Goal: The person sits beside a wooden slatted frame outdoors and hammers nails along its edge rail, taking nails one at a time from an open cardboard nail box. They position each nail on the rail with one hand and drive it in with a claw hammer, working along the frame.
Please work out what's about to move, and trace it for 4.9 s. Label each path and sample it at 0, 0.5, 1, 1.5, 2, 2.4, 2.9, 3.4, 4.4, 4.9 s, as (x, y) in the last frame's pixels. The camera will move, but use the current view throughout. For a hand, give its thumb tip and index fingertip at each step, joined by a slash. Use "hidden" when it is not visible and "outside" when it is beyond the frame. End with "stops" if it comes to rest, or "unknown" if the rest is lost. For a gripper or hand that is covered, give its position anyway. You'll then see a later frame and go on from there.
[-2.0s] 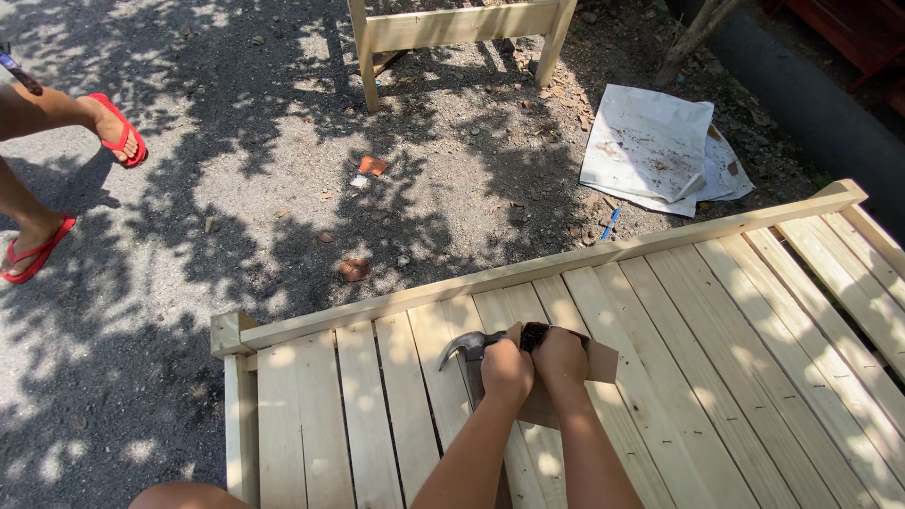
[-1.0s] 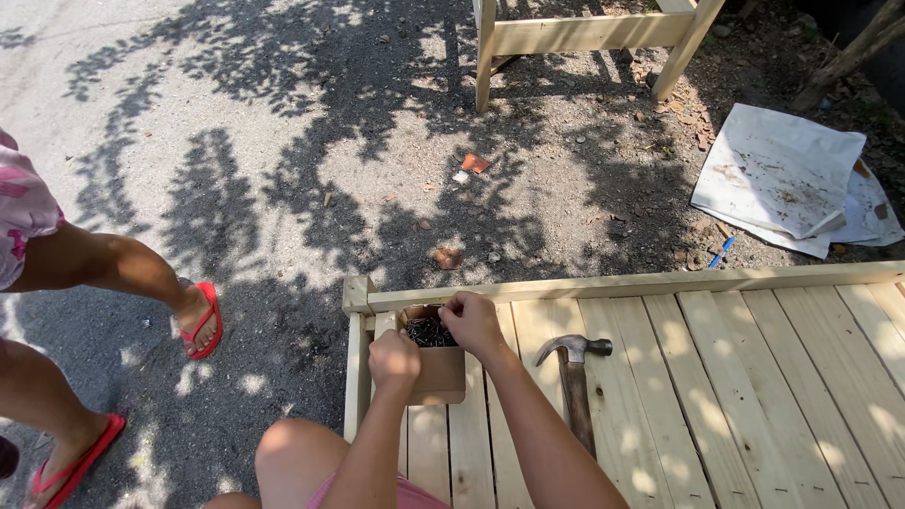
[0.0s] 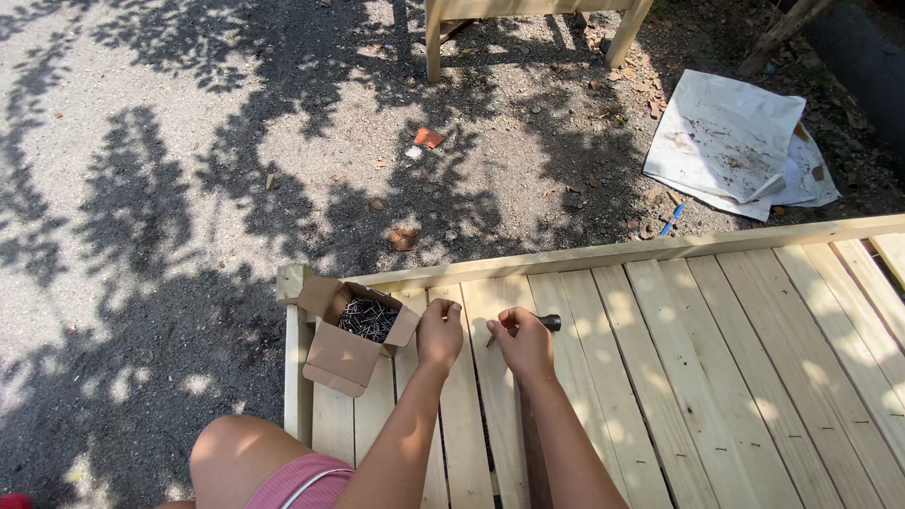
claw hammer with wooden handle: (532, 389) (526, 351) (537, 327) stops
small steel nail: (451, 307) (426, 315) (443, 329) (459, 313) (477, 316) (472, 318) (472, 317) (472, 314) (461, 359) (450, 307)
left hand: (461, 300)/(458, 303) (438, 306)/(434, 308) (450, 321)/(445, 321) (464, 305)/(462, 304) (479, 313)/(476, 313) (473, 316)/(472, 315) (472, 316)/(471, 316) (474, 315)/(473, 313) (467, 355)/(462, 353) (453, 310)/(450, 294)
right hand: (492, 327)/(503, 322) (518, 354)/(540, 349) (469, 363)/(471, 331) (477, 368)/(474, 339) (469, 384)/(471, 354) (469, 387)/(472, 357) (468, 388)/(470, 357) (467, 386)/(470, 356) (469, 359)/(471, 328) (448, 303)/(447, 291)

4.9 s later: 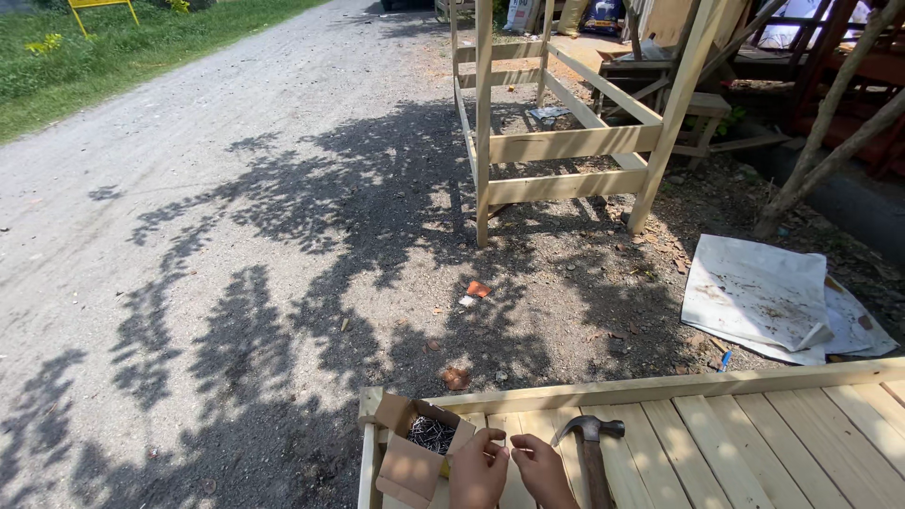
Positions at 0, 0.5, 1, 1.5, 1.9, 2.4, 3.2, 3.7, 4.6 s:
small steel nail: (506, 444) (520, 409) (522, 418) (522, 417) (536, 422) (541, 425) (485, 458) (513, 474) (528, 464)
left hand: (509, 447)/(505, 431) (518, 416)/(515, 413) (519, 423)/(517, 419) (521, 421)/(520, 413) (535, 425)/(534, 413) (543, 432)/(540, 419) (488, 456)/(493, 459) (515, 473)/(512, 474) (528, 467)/(525, 466)
right hand: (504, 439)/(502, 427) (531, 400)/(514, 403) (525, 401)/(511, 407) (525, 403)/(513, 411) (544, 405)/(532, 407) (548, 415)/(538, 418) (576, 478)/(601, 472) (580, 485)/(606, 477) (579, 499)/(608, 489)

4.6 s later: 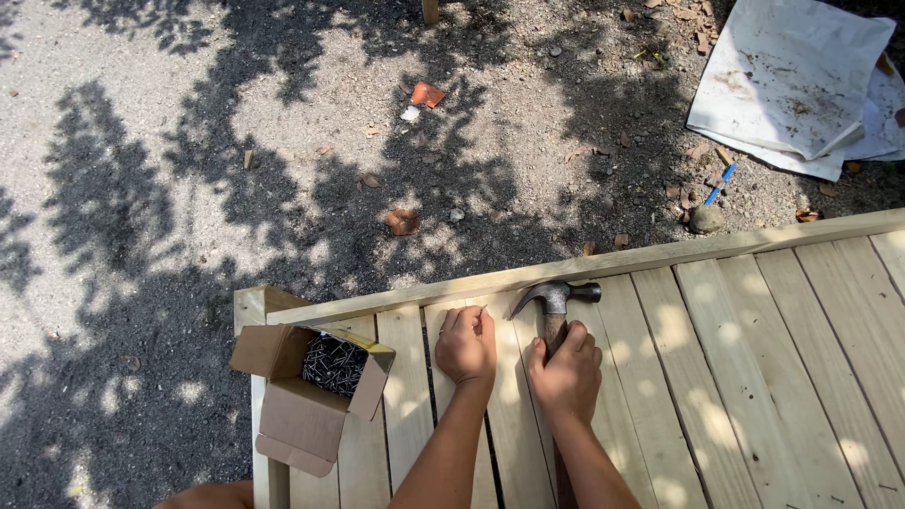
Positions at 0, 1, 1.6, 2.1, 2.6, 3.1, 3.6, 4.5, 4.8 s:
claw hammer with wooden handle: (556, 336) (555, 335) (556, 336) (554, 335) (554, 335) (561, 348) (563, 360) (538, 350) (554, 357)
left hand: (484, 312)/(480, 311) (490, 305)/(486, 302) (492, 306)/(488, 303) (488, 306)/(485, 307) (487, 306)/(484, 304) (494, 308)/(491, 308) (500, 311)/(497, 308) (503, 309)/(492, 312) (497, 302)/(493, 303)
right hand: (538, 341)/(572, 329) (536, 342)/(569, 329) (538, 344)/(571, 330) (537, 343)/(570, 330) (535, 343)/(568, 329) (545, 365)/(576, 362) (551, 381)/(552, 391) (532, 366)/(546, 377) (547, 375)/(559, 392)

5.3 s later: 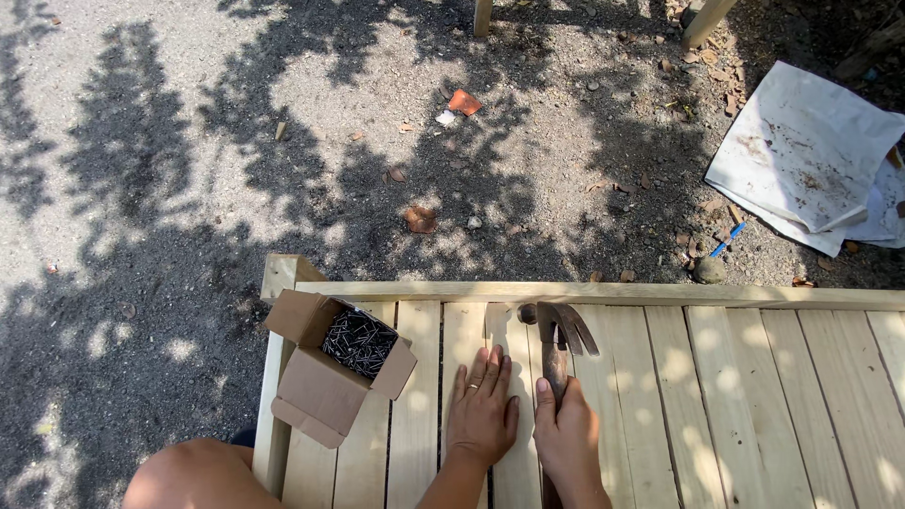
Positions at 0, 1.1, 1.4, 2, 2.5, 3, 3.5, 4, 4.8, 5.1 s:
claw hammer with wooden handle: (554, 363) (537, 344) (545, 340) (508, 378) (484, 416) (484, 416) (484, 416) (484, 416) (495, 377) (542, 356)
small steel nail: hidden hidden hidden hidden hidden hidden hidden hidden (474, 293) (493, 314)
left hand: (515, 401)/(504, 358) (522, 395)/(512, 350) (522, 394)/(515, 346) (458, 378)/(468, 345) (372, 287)/(384, 271) (383, 280)/(390, 282) (383, 283)/(390, 289) (388, 267)/(391, 261) (479, 290)/(485, 290) (501, 312)/(502, 309)
right hand: (541, 380)/(547, 393) (538, 362)/(551, 380) (543, 356)/(555, 375) (507, 396)/(526, 374) (421, 295)/(416, 285) (378, 295)/(378, 289) (378, 294)/(378, 288) (396, 259)/(390, 254) (480, 384)/(508, 373) (531, 353)/(535, 358)

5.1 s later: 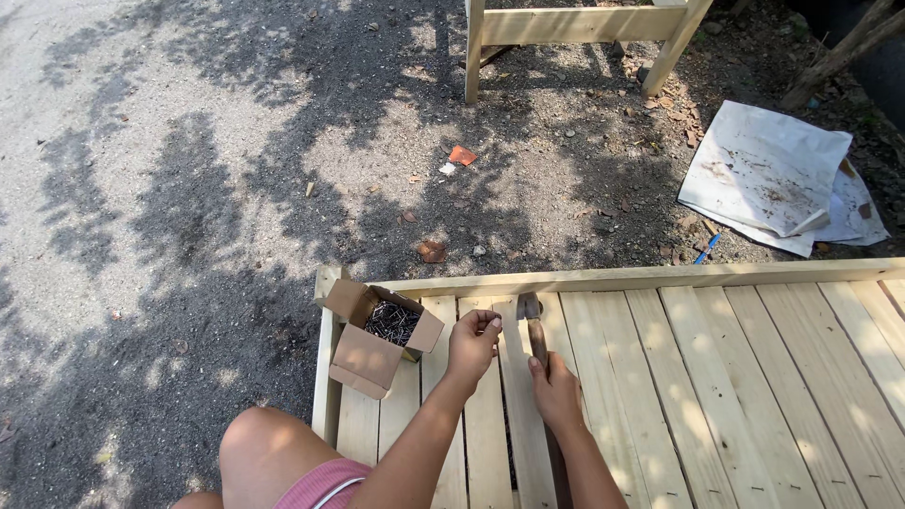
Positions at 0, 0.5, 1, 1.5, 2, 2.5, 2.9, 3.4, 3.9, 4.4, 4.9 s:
claw hammer with wooden handle: (537, 342) (614, 366) (600, 374) (593, 384) (593, 385) (594, 385) (595, 385) (593, 396) (576, 359) (564, 347) (589, 387)
small steel nail: (496, 321) (499, 333) (522, 313) (526, 322) (528, 322) (531, 321) stops
left hand: (502, 318)/(503, 316) (504, 334)/(501, 335) (517, 321)/(511, 320) (517, 329)/(513, 329) (518, 328)/(516, 327) (521, 330)/(518, 327) (522, 332)/(521, 329) (529, 333)/(527, 332) (527, 331)/(527, 329) (527, 331)/(527, 329) (535, 338)/(526, 322)
right hand: (533, 354)/(537, 361) (588, 378)/(608, 388) (572, 391)/(600, 393) (567, 404)/(595, 406) (568, 404)/(597, 405) (569, 404)/(597, 406) (566, 403)/(597, 406) (573, 426)/(597, 429) (572, 391)/(580, 381) (561, 378)/(570, 373) (581, 417)/(590, 413)

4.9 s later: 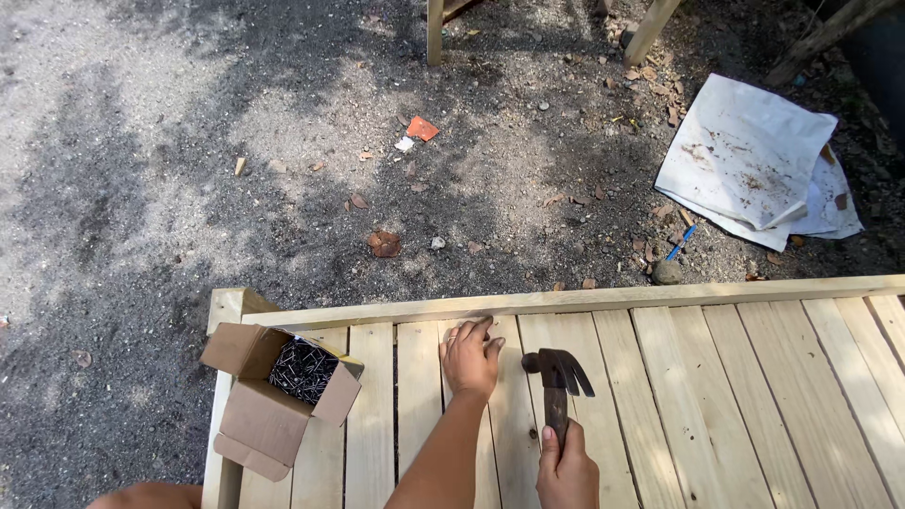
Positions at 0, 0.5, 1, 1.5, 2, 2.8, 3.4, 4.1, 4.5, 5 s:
claw hammer with wooden handle: (556, 403) (545, 363) (533, 356) (544, 348) (532, 346) (525, 379) (528, 332) (437, 345) (430, 356) (428, 378)
left hand: (500, 342)/(491, 324) (507, 417)/(501, 365) (505, 414)/(505, 362) (500, 407)/(507, 359) (504, 404)/(510, 358) (456, 380)/(468, 359) (455, 384)/(467, 357) (345, 279)/(350, 265) (336, 293)/(346, 285) (343, 309)/(344, 313)
right hand: (546, 429)/(556, 423) (529, 386)/(542, 375) (528, 380)/(544, 371) (531, 373)/(546, 367) (529, 371)/(548, 371) (517, 396)/(531, 397) (523, 352)/(540, 357) (438, 369)/(456, 344) (438, 368)/(449, 345) (350, 319)/(338, 321)

